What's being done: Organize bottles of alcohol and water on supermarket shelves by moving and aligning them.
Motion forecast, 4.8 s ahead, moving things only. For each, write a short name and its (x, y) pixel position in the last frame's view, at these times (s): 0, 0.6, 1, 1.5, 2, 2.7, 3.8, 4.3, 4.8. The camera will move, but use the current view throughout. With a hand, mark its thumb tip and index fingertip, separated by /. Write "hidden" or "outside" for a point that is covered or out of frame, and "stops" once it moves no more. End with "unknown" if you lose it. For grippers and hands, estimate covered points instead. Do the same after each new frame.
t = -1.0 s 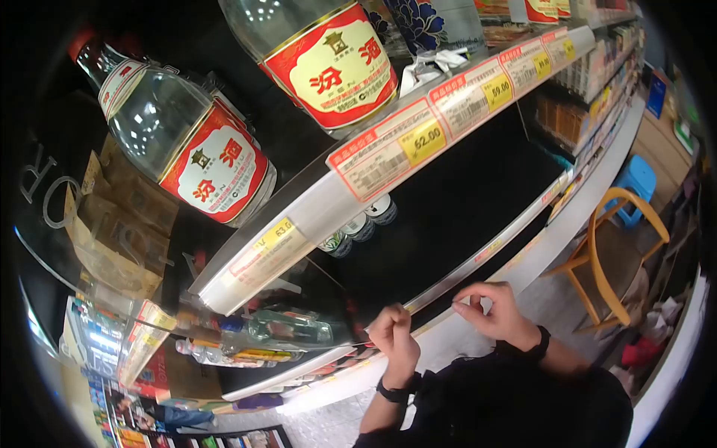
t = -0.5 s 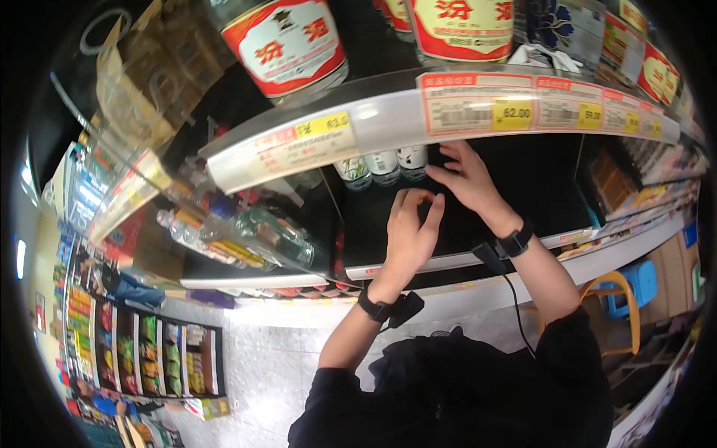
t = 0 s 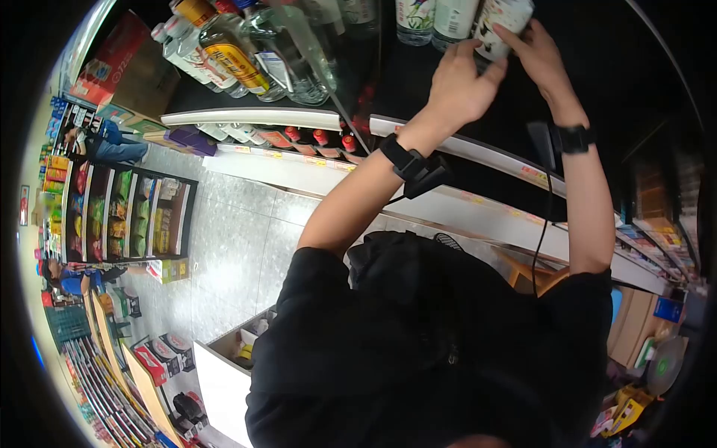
clear pink-capped bottle with orange patterned label: (501, 25) (564, 108) (494, 207) (368, 186) (233, 157) (184, 68) (195, 55) hidden hidden
left hand: (503, 62)/(473, 43) (525, 138)/(504, 61) (430, 229)/(425, 144) (342, 218)/(315, 142) (225, 166)/(194, 136) (179, 82)/(171, 69) (171, 70)/(199, 62) (192, 122)/(196, 146) (378, 229)/(369, 240)
right hand: (494, 28)/(506, 21) (541, 134)/(559, 107) (441, 226)/(524, 190) (344, 222)/(374, 184) (228, 182)/(229, 156) (157, 120)/(172, 80) (162, 94)/(191, 65) (202, 154)/(208, 138) (388, 261)/(395, 245)

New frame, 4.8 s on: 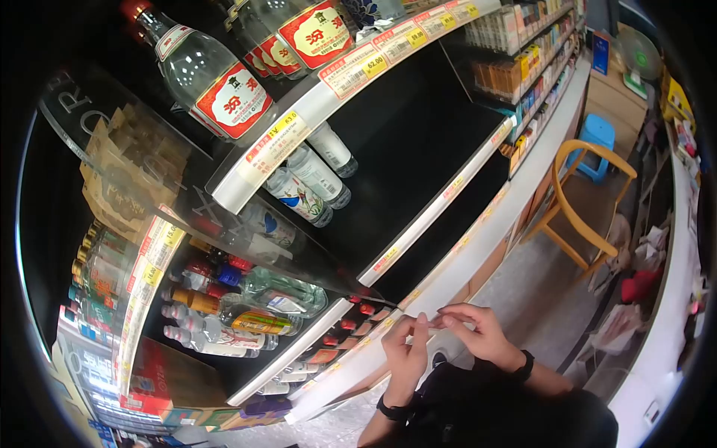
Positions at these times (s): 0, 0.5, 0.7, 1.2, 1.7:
clear pink-capped bottle with pale white label: (317, 176) (317, 176) (327, 176) (357, 176) (395, 177)
left hand: (423, 316)/(429, 327) (374, 262)/(384, 260) (356, 245)/(364, 241) (337, 224)/(328, 215) (399, 215)/(372, 191)
right hand: (449, 322)/(443, 312) (356, 204)/(354, 170) (318, 187)/(315, 167) (332, 193)/(330, 175) (398, 205)/(399, 175)

